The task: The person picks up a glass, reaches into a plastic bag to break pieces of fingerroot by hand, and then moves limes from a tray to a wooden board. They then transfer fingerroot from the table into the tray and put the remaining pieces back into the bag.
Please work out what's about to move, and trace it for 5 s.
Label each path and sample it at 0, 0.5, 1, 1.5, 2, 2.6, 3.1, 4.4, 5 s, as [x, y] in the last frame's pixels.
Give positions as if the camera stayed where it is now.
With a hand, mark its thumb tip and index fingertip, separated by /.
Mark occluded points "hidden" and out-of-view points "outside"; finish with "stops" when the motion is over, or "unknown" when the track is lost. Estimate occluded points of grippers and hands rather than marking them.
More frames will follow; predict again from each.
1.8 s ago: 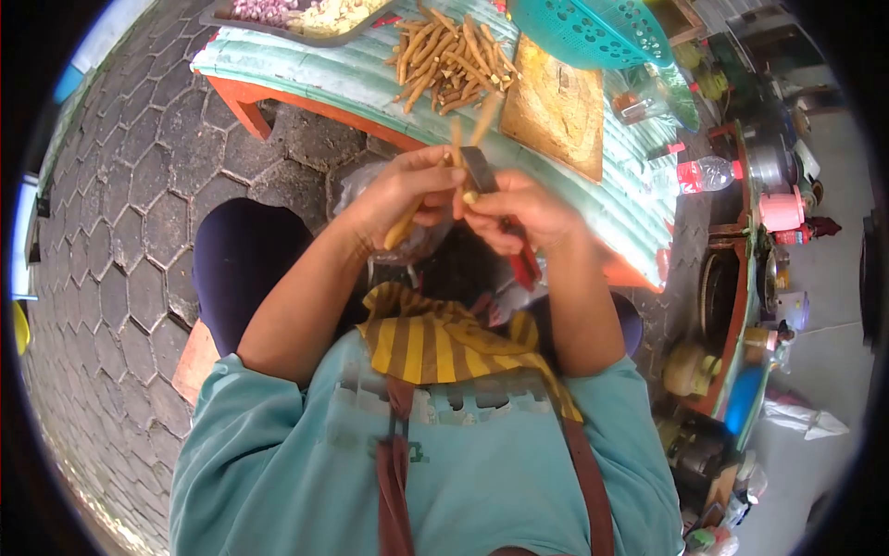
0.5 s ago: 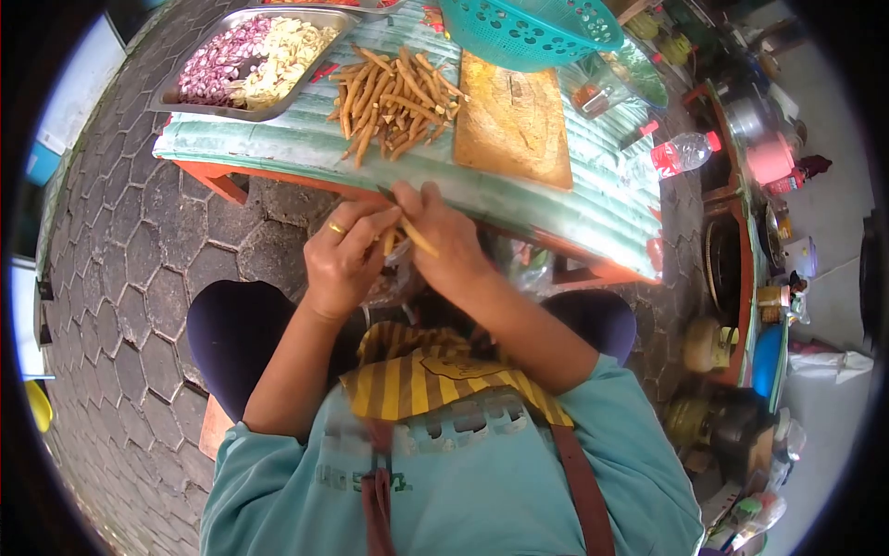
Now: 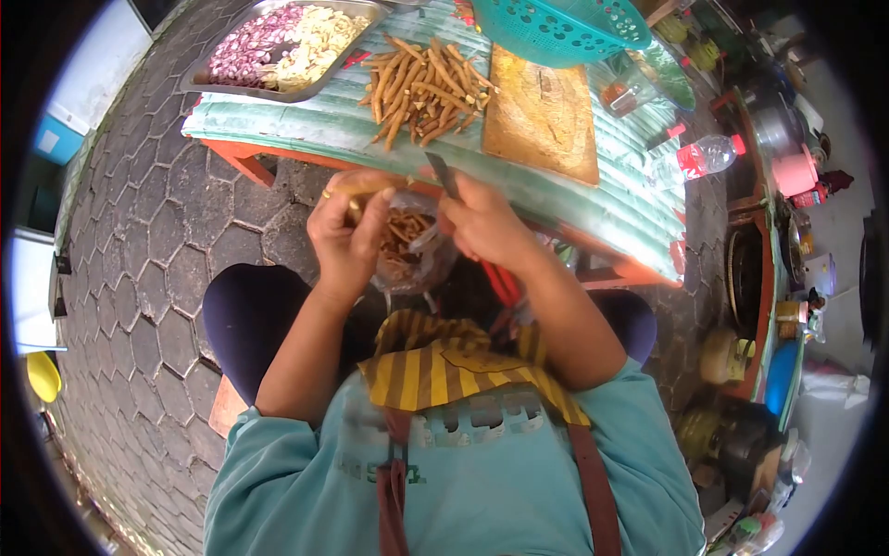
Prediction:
red-handled utility knife: [472, 229] [471, 205] [512, 161] [555, 117] hidden hidden hidden [594, 98] hidden
long forked fingerroot piece: [364, 192] [391, 80] [386, 35] [504, 62] [510, 86] [552, 158] [543, 177] [418, 41] outside
left hand: [386, 194]/[382, 183] [420, 56]/[420, 55] outside [512, 23]/outside [503, 42]/[503, 28] [551, 134]/[546, 101] [539, 171]/[538, 138] [414, 73]/[425, 64] [471, 10]/[475, 6]
right hand: [445, 199]/[425, 172] [452, 204]/[464, 210] [525, 167]/[512, 156] [556, 131]/[552, 101] [526, 143]/[537, 82] [550, 150]/[559, 98] [537, 153]/[544, 123] [593, 129]/[602, 98] [568, 117]/[573, 77]

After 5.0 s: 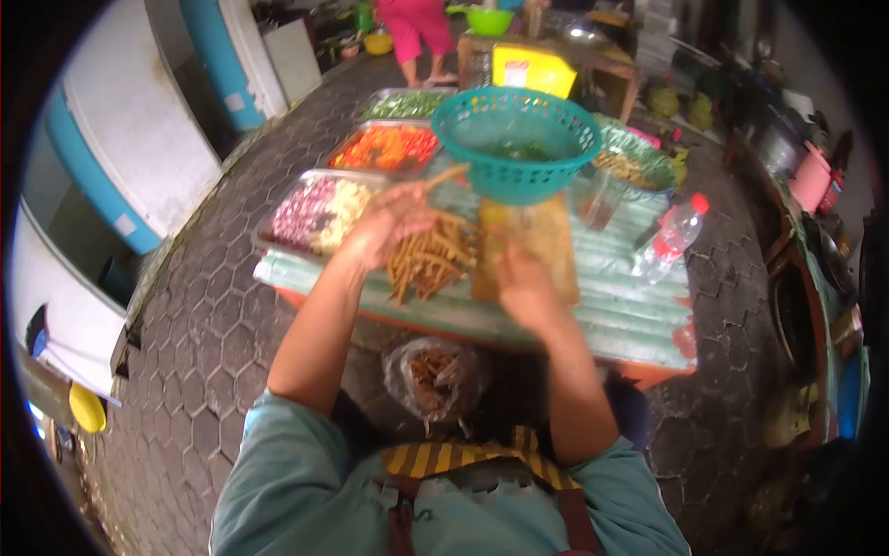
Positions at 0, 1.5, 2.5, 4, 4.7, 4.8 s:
red-handled utility knife: hidden hidden hidden [629, 277] [608, 277] [603, 277]
long forked fingerroot piece: [438, 179] [408, 280] hidden hidden hidden hidden
left hand: [418, 196]/[425, 189] [390, 274]/[402, 273] [403, 303]/[414, 313] [372, 238]/[381, 223] [375, 306]/[376, 290] [373, 308]/[373, 294]
right hand: [502, 259]/[502, 224] [423, 291]/[398, 249] [425, 296]/[408, 256] [636, 246]/[647, 227] [609, 245]/[597, 242] [607, 246]/[595, 241]

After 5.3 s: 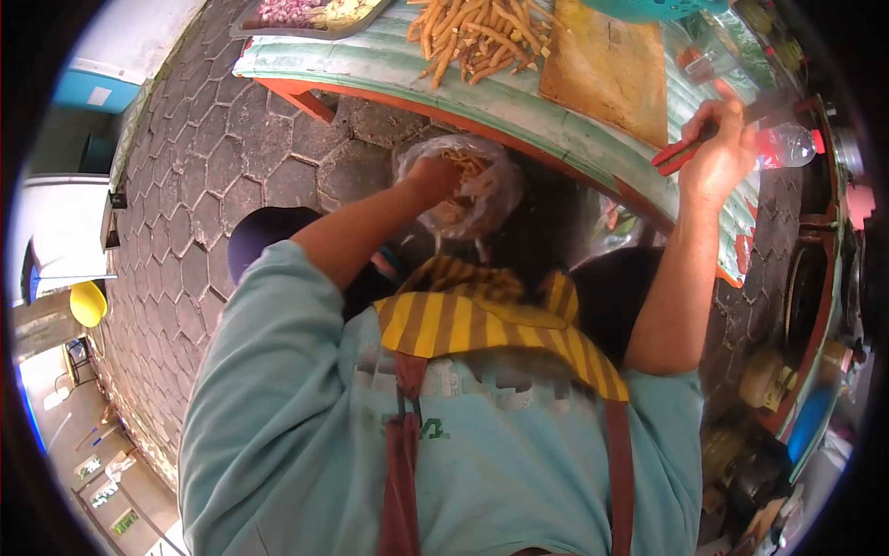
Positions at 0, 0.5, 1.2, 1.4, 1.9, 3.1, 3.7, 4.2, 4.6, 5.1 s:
red-handled utility knife: [720, 132] [724, 130] [657, 90] [527, 115] hidden hidden hidden hidden hidden hidden
small brown fingerroot cluster: hidden hidden hidden [420, 149] [420, 153] [433, 171] [420, 157] [415, 153] [415, 150] [424, 156]
left hand: [441, 190]/[445, 189] [473, 184]/[470, 168] [431, 170]/[432, 167] [410, 155]/[415, 158] [411, 152]/[427, 163] [437, 186]/[447, 179] [421, 166]/[428, 149] [409, 150]/[415, 153] [408, 155]/[414, 155] [424, 160]/[428, 171]
right hand: [735, 102]/[716, 84] [722, 108]/[706, 92] [641, 91]/[632, 68] [520, 124]/[512, 106] [457, 171]/[447, 121] [450, 176]/[452, 160] [462, 169]/[455, 127] [451, 171]/[434, 130] [452, 174]/[434, 127] [454, 171]/[441, 139]

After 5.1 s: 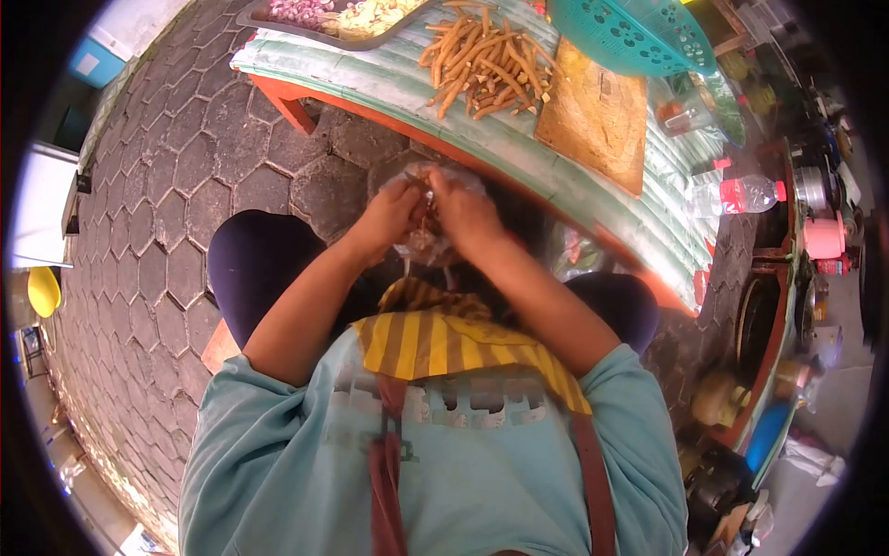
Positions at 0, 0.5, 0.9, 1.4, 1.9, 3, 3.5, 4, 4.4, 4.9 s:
red-handled utility knife: hidden hidden [480, 248] hidden hidden [453, 240] [452, 250] [526, 238] [589, 228] [664, 219]
small brown fingerroot cluster: [420, 183] [429, 200] [435, 196] [428, 198] [422, 200] [400, 174] [420, 184] [408, 175] hidden hidden
left hand: [421, 188]/[423, 199] [434, 204]/[439, 213] [426, 200]/[435, 205] [419, 224]/[427, 211] [427, 199]/[425, 202] [375, 165]/[378, 158] [396, 167]/[401, 162] [414, 183]/[418, 167] [464, 17]/outside [542, 50]/[558, 11]
right hand: [445, 201]/[436, 168] [438, 206]/[441, 184] [448, 213]/[443, 197] [439, 213]/[439, 194] [446, 207]/[450, 191] [437, 191]/[439, 173] [438, 197]/[444, 182] [436, 194]/[446, 189] [440, 212]/[443, 209] [671, 192]/[670, 176]

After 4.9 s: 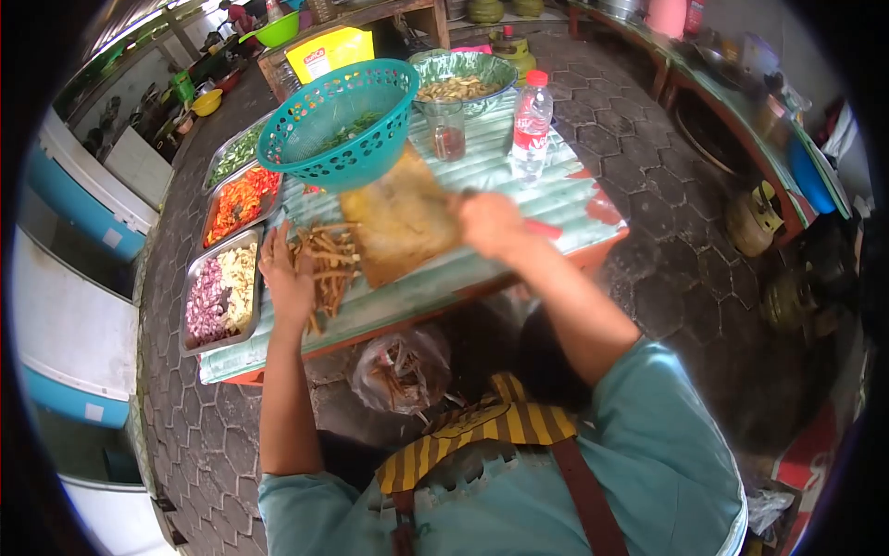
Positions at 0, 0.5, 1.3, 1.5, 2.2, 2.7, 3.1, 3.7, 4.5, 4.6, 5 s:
red-handled utility knife: [511, 217] [519, 186] stops
left hand: [305, 254]/[285, 225] [330, 174]/[290, 169] [279, 262]/[247, 247] [226, 342]/[209, 326] [292, 424]/[313, 424] [279, 423]/[300, 425] [322, 399]/[330, 404] [564, 268]/[579, 237] [453, 310]/[456, 306] [452, 314]/[455, 310] [405, 353]/[419, 358]
right hand: [464, 216]/[457, 205] [548, 274]/[548, 242] [601, 295]/[599, 297] [593, 298]/[590, 301] [521, 331]/[514, 332] [587, 363]/[578, 360] [618, 367]/[609, 360] [633, 379]/[628, 368] [688, 330]/[677, 327] [677, 358]/[667, 345] [665, 341]/[649, 345]

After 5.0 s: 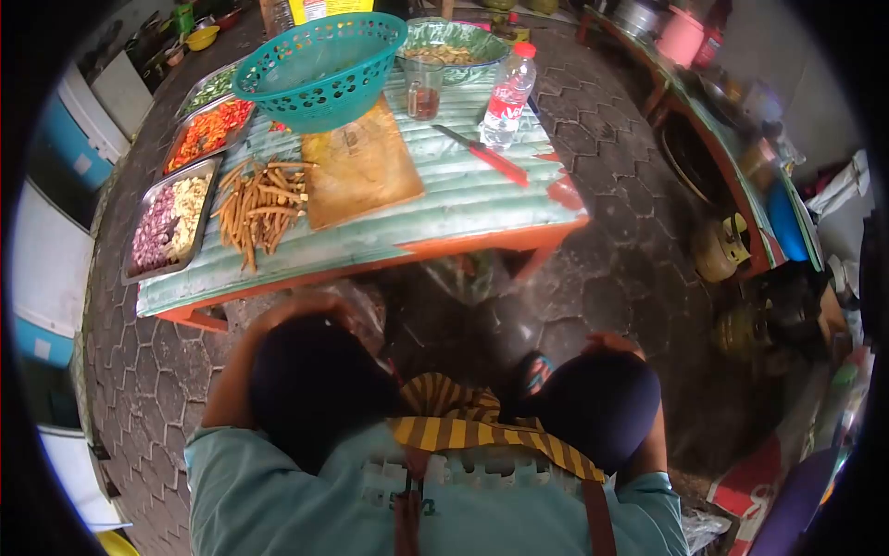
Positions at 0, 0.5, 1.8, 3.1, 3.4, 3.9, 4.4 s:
blue plastic tray with limes: [532, 97] [532, 97] [532, 97] [526, 87] [522, 92] [545, 103] [557, 175]
left hand: [333, 297]/[348, 307] [317, 306]/[344, 326] [523, 234]/[553, 220] [513, 246]/[512, 212] [514, 237]/[509, 207] [537, 213]/[537, 189] [565, 217]/[567, 195]
right hand: [611, 335]/[593, 336] [569, 344]/[550, 354] [612, 233]/[612, 237] [502, 123]/[501, 114] [497, 122]/[497, 109] [513, 154]/[513, 153] [543, 250]/[543, 249]

